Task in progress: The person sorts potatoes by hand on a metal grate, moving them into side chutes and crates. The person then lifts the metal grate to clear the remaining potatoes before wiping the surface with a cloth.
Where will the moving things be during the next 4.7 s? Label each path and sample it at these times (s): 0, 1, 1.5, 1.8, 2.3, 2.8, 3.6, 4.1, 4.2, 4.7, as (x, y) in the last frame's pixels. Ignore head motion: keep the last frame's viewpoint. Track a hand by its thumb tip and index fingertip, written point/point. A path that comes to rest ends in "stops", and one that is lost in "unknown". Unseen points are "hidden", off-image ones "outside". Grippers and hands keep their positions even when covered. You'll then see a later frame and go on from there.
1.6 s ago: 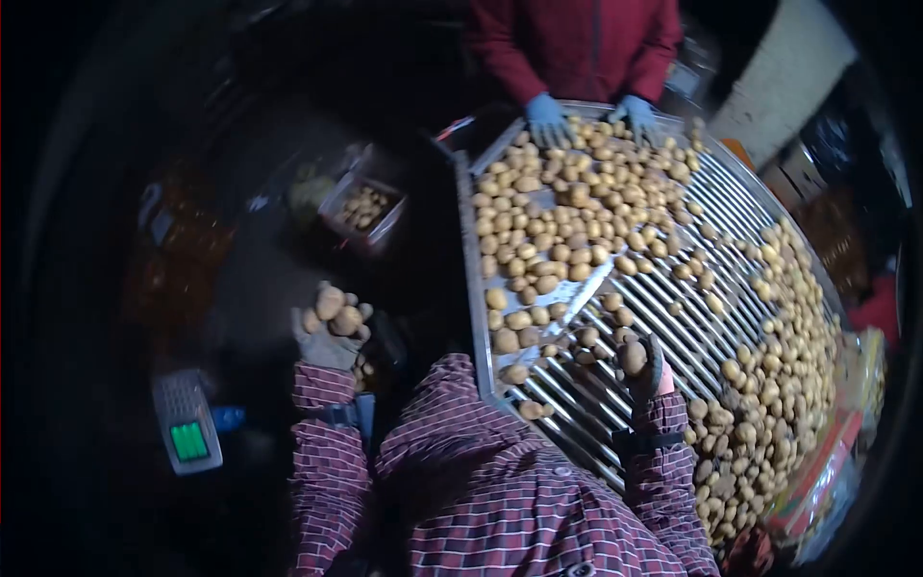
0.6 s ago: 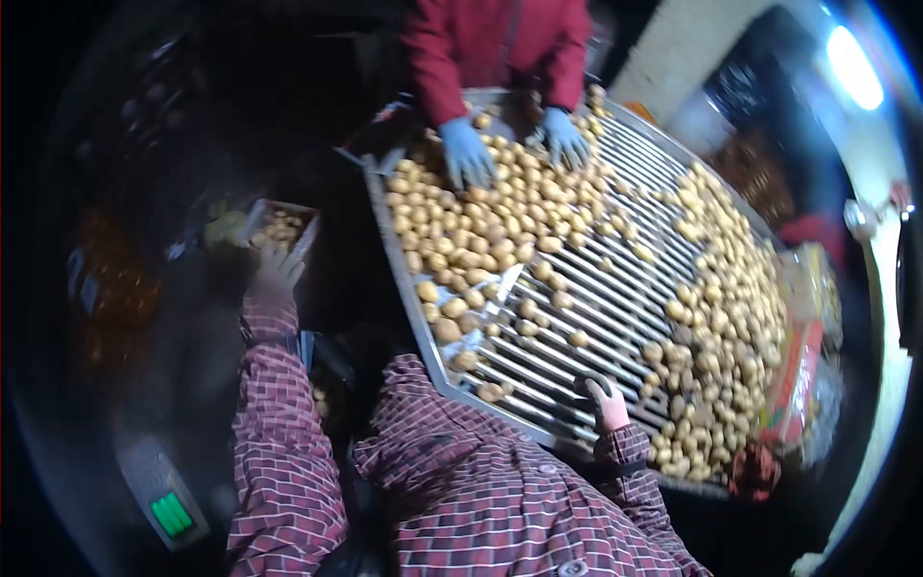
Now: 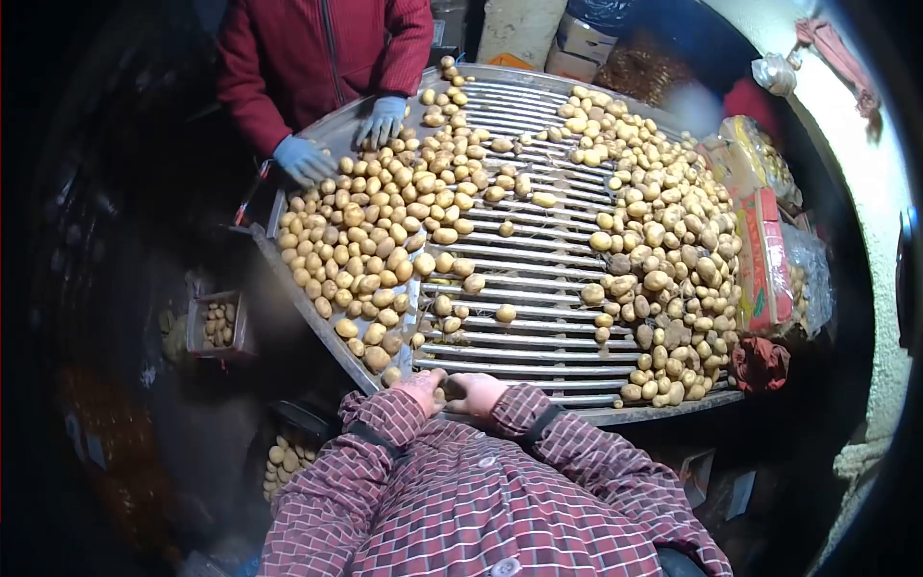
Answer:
handful of brownish potatoes: hidden hidden hidden hidden hidden hidden hidden (491, 207) (483, 193) (540, 174)
handful of small potatoes: (440, 394) (415, 365) (402, 350) hidden hidden hidden hidden hidden hidden hidden
left hand: (442, 404)/(442, 378) (439, 344)/(440, 328) (396, 347)/(404, 335) (242, 299)/(248, 300) (343, 240)/(333, 229) (350, 244)/(339, 235) (382, 254)/(381, 251) (400, 209)/(394, 205) (460, 191)/(453, 180) (394, 172)/(389, 157)
right hand: (447, 406)/(447, 383) (459, 345)/(466, 333) (423, 357)/(425, 327) (519, 294)/(524, 286) (515, 276)/(520, 267) (386, 181)/(388, 157) (444, 134)/(440, 130) (496, 185)/(479, 194) (485, 181)/(464, 176) (548, 169)/(530, 164)

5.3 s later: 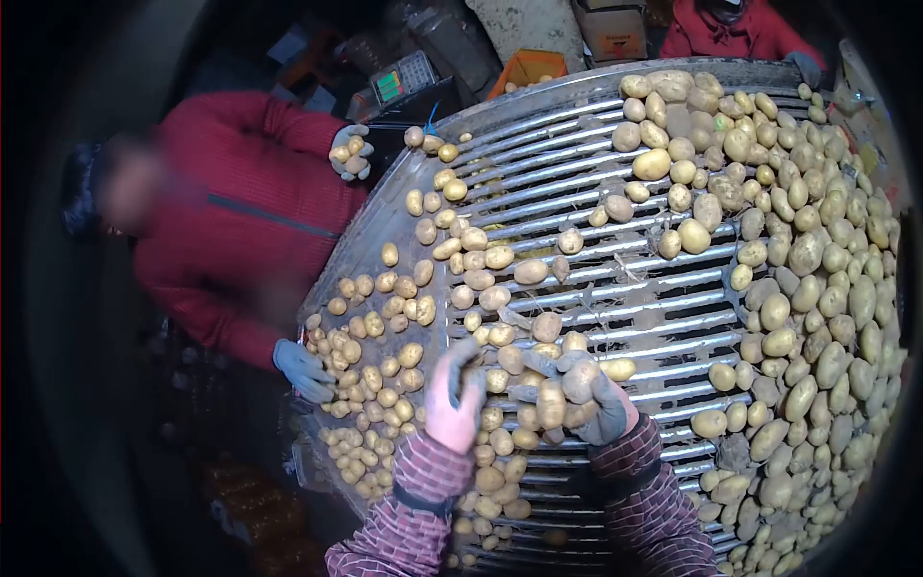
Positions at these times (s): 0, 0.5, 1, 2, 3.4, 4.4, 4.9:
handful of brownish potatoes: (568, 395) (622, 378) (582, 428) (618, 395) (558, 403) (258, 512) hidden
left hand: (483, 377)/(473, 349) (462, 366)/(449, 358) (495, 364)/(498, 343) (566, 289)/(565, 255) (388, 524)/(385, 514) (400, 539)/(390, 518) (382, 528)/(365, 512)
right hand: (607, 370)/(547, 357) (669, 351)/(629, 354) (593, 420)/(528, 408) (664, 377)/(592, 355) (583, 371)/(538, 368) (246, 494)/(258, 503) (575, 404)/(602, 369)

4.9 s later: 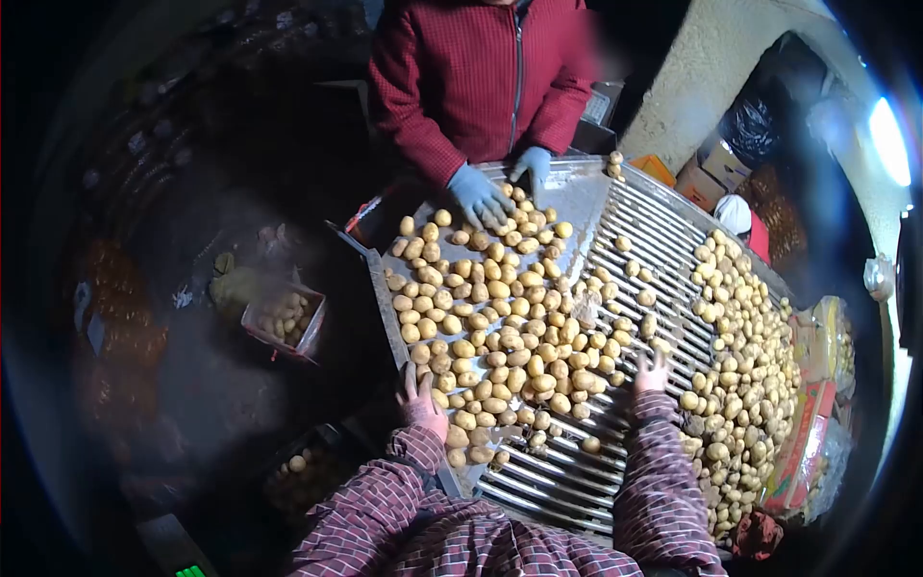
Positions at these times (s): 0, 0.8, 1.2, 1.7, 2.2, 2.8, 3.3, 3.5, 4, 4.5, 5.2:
scrap of clear plastic: (586, 310) (586, 310) (586, 310) (586, 310) (586, 310) (586, 310) (579, 367) (574, 396) hidden hidden hidden
left hand: (435, 399)/(431, 375) (437, 397)/(435, 373) (433, 397)/(434, 372) (430, 393)/(433, 374) (428, 388)/(430, 369) (538, 391)/(545, 366) (612, 373)/(615, 360) (572, 397)/(570, 383) (349, 352)/(339, 336) (578, 451)/(597, 423) (462, 398)/(467, 368)
right hand: (634, 355)/(653, 344) (540, 283)/(539, 252) (491, 441)/(474, 408) (533, 387)/(542, 349) (593, 522)/(607, 510) (598, 525)/(602, 522) (597, 522)/(601, 516) (595, 522)/(599, 517) (594, 520)/(597, 515) (596, 520)/(600, 514) (554, 443)/(569, 425)

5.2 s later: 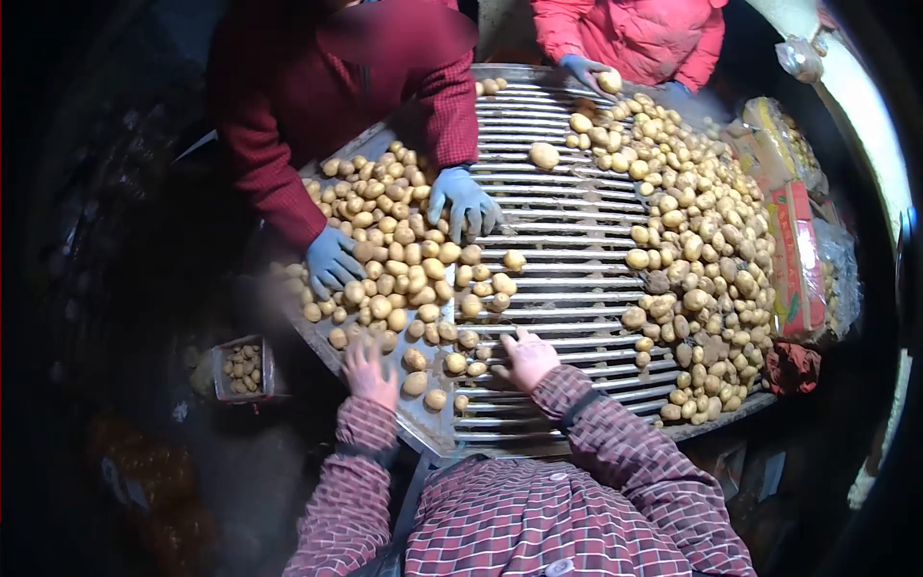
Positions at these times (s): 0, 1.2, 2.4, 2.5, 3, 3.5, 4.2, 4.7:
left hand: (389, 365)/(377, 336) (439, 392)/(429, 366) (316, 353)/(316, 338) (410, 346)/(410, 333) (588, 347)/(594, 315) (590, 349)/(596, 313) (636, 388)/(646, 358) (656, 422)/(675, 400)
right hand: (499, 367)/(508, 342) (579, 379)/(579, 371) (702, 320)/(725, 306) (694, 321)/(719, 305) (716, 308)/(714, 298) (651, 281)/(650, 277) (696, 529)/(695, 522) outside

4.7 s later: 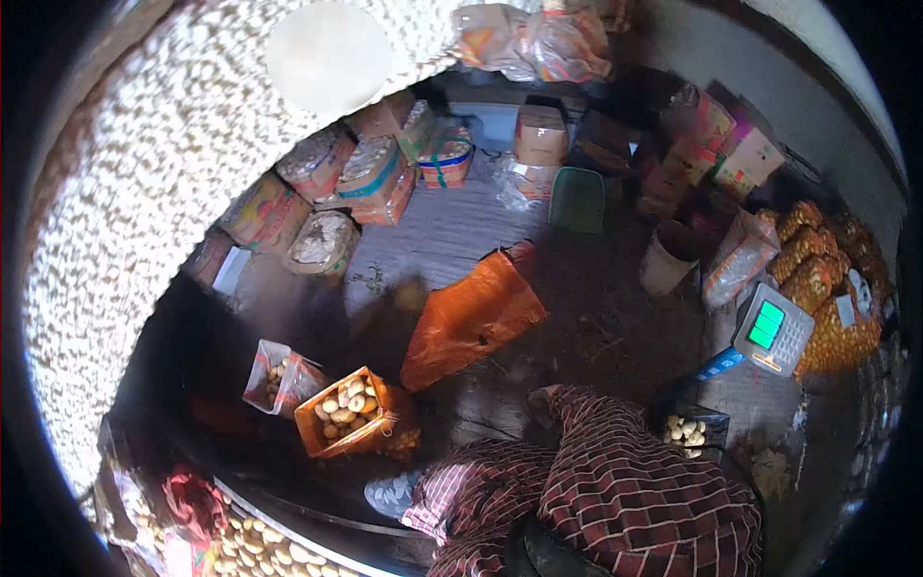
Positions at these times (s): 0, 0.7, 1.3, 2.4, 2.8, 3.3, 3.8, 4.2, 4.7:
red cloth: (195, 505) (195, 505) (195, 505) outside outside outside outside outside outside
left hand: (368, 570)/(345, 576) outside outside outside outside stops
right hand: (534, 366)/(533, 368) (549, 349)/(548, 348) (273, 523)/(261, 504) outside outside outside unknown

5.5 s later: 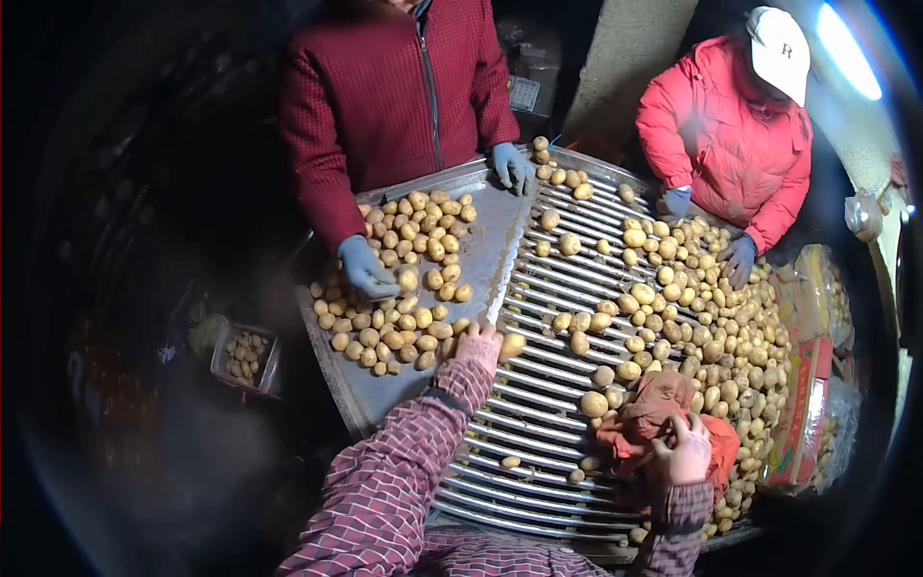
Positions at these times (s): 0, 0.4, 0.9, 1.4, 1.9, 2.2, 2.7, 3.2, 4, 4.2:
round yellow potato: hidden (478, 390) (361, 399) hidden hidden hidden hidden hidden hidden hidden
left hand: (491, 352)/(495, 341) (482, 390)/(484, 379) (333, 390)/(352, 378) (277, 488)/(276, 486) (352, 340)/(331, 316) (400, 313)/(379, 291) (454, 273)/(444, 237) (448, 259)/(443, 233) (371, 325)/(354, 302) (371, 335)/(351, 320)
right hand: (655, 446)/(675, 417) (558, 482)/(568, 464) (558, 486)/(556, 479) (559, 486)/(557, 480) (559, 487)/(557, 480) (559, 484)/(558, 478) (556, 483)/(555, 477) (551, 488)/(552, 478) (547, 486)/(553, 476) (536, 487)/(543, 475)

